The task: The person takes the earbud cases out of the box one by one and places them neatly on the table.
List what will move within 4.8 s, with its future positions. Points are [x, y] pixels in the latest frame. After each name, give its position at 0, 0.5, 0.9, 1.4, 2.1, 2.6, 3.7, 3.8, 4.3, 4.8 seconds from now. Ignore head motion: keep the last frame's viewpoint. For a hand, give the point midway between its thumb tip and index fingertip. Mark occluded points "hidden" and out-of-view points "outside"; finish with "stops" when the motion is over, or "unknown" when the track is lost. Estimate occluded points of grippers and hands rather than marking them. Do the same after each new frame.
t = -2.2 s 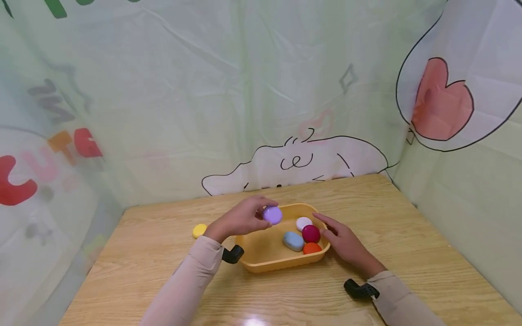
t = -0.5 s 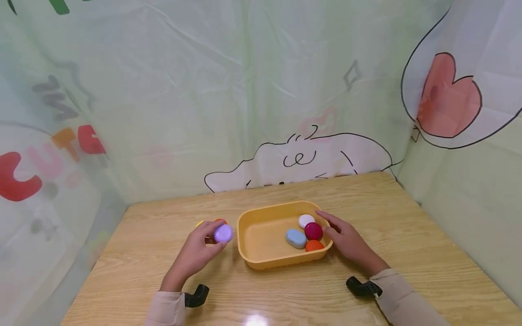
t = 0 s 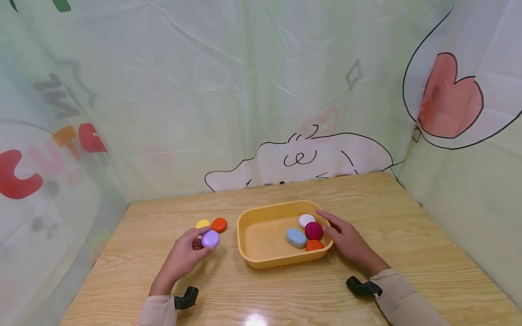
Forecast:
lavender round earbud case: [210, 239] [198, 243] stops
left hand: [224, 238] [213, 241] [209, 240] [211, 238] [209, 238] [209, 228] [272, 218] [276, 218] [292, 209] [310, 208]

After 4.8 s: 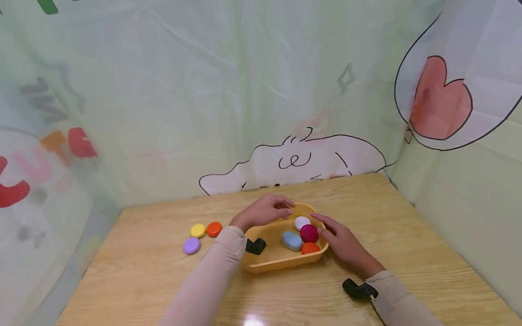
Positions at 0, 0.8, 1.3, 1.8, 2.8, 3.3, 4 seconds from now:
magenta round earbud case: [309, 234] [309, 234] [310, 234] [309, 233] [296, 220] [278, 211] [257, 215]
left hand: [305, 210] [322, 223] [321, 229] [321, 232] [308, 217] [291, 208] [273, 214]

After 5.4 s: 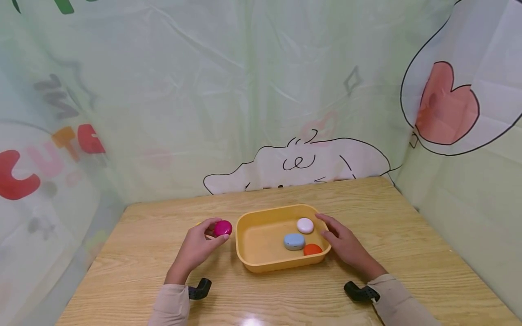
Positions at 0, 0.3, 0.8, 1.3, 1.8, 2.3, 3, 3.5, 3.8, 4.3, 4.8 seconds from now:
magenta round earbud case: [223, 229] [213, 229] [209, 234] [212, 238] stops
left hand: [239, 228] [229, 228] [224, 232] [226, 237] [226, 238] [226, 239] [243, 227] [260, 221] [277, 218] [300, 220] [307, 220]

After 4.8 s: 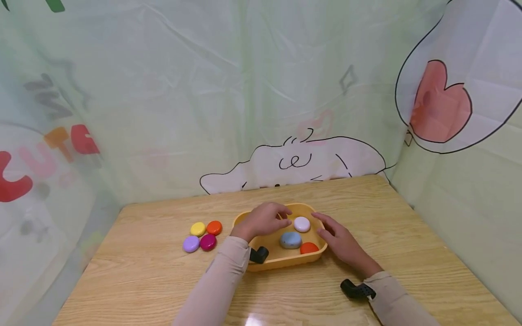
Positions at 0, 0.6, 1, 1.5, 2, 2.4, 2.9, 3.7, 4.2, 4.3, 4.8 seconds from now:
white round earbud case: [302, 224] [302, 224] [303, 224] [308, 231] [306, 232] [302, 225] [298, 223] [283, 222] [270, 230] [267, 230] [249, 237]
left hand: [303, 218] [310, 221] [316, 225] [318, 233] [319, 233] [317, 227] [313, 224] [298, 221] [285, 228] [281, 229] [261, 236]

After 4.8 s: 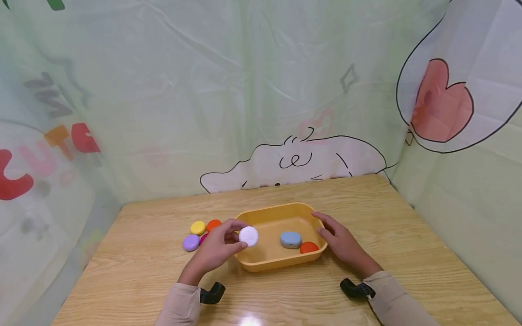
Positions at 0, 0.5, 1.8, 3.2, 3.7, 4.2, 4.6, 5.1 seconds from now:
white round earbud case: [249, 236] [221, 242] [187, 261] stops
left hand: [261, 235] [232, 238] [198, 256] [251, 237] [285, 236] [303, 235] [317, 243] [323, 248]

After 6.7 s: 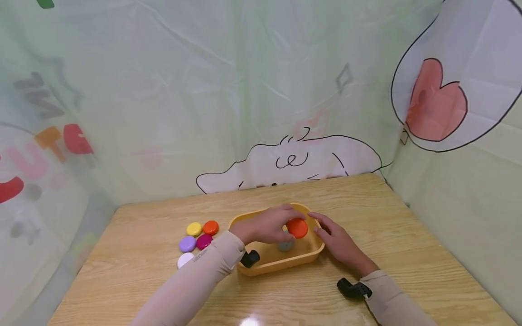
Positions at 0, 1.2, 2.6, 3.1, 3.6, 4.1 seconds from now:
orange round earbud case: [297, 227] [247, 227] [205, 243] [206, 254] [204, 257] [206, 251]
left hand: [311, 229] [261, 226] [221, 241] [222, 252] [219, 255] [231, 244]

